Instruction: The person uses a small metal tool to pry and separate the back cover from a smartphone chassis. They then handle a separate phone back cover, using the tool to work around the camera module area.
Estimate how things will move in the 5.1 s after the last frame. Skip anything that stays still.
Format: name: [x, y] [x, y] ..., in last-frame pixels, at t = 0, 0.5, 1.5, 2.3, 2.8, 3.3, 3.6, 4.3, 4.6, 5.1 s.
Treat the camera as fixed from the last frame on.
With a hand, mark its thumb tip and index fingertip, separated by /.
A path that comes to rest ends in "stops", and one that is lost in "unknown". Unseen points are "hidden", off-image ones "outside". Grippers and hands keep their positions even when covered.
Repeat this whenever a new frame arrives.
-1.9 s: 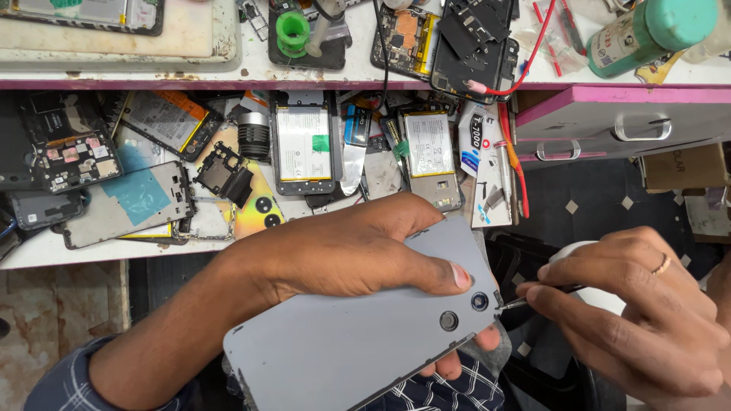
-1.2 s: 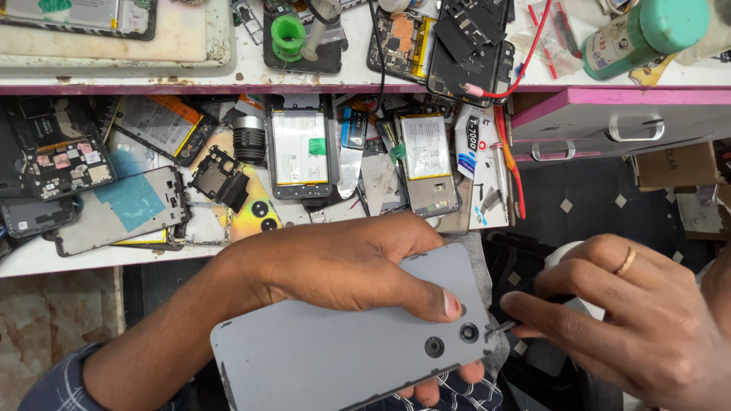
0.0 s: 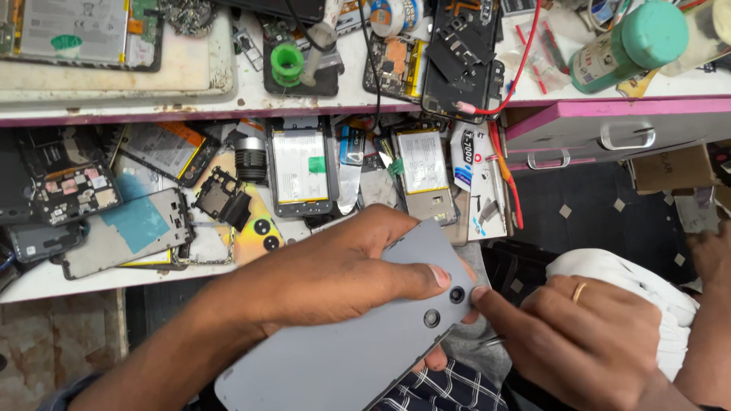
gray phone back cover: [348, 338] [395, 339] [412, 337] [418, 321] [367, 266] [396, 295] [404, 303] [436, 297] [447, 316] [419, 277]
metal tweezers: [493, 340] [468, 343] [502, 267] hidden hidden hidden hidden hidden hidden hidden
left hand: [439, 277]/[452, 289] [435, 278]/[413, 267] [461, 258]/[484, 260] [453, 256]/[462, 252] [405, 269]/[409, 257] [426, 241]/[428, 233] [448, 231]/[453, 237] [479, 265]/[494, 254] [475, 257]/[493, 252] [459, 252]/[462, 232]
right hand: [508, 313]/[488, 287] [481, 354]/[485, 331] [522, 275]/[520, 253] [563, 248]/[551, 239] [585, 229]/[574, 228] [599, 204]/[596, 197] [585, 197]/[587, 180] [496, 265]/[494, 262] [525, 255]/[494, 269] [488, 262]/[492, 257]

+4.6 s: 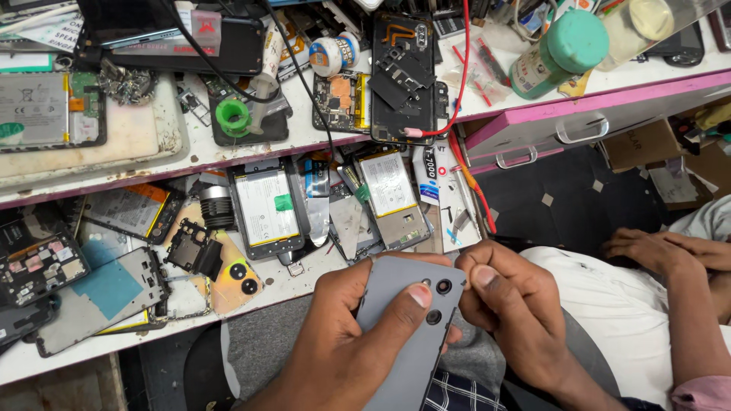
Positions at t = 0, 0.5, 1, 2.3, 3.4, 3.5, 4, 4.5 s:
gray phone back cover: [408, 348] [387, 308] [403, 298] [446, 349] [439, 353] [439, 354] [426, 351] [414, 355]
metal tweezers: hidden hidden hidden [498, 267] [496, 283] [496, 283] [496, 281] [468, 304]
left hand: [425, 288]/[448, 275] [422, 277]/[426, 255] [462, 283]/[467, 262] [453, 278]/[459, 257] [449, 285]/[456, 267] [447, 283]/[456, 267] [436, 277]/[447, 266] [422, 284]/[439, 281]
right hand: [485, 271]/[461, 287] [450, 283]/[454, 277] [452, 300]/[466, 307] [494, 285]/[492, 248] [490, 298]/[491, 274] [486, 308]/[489, 289] [497, 288]/[503, 273] [470, 302]/[480, 292]

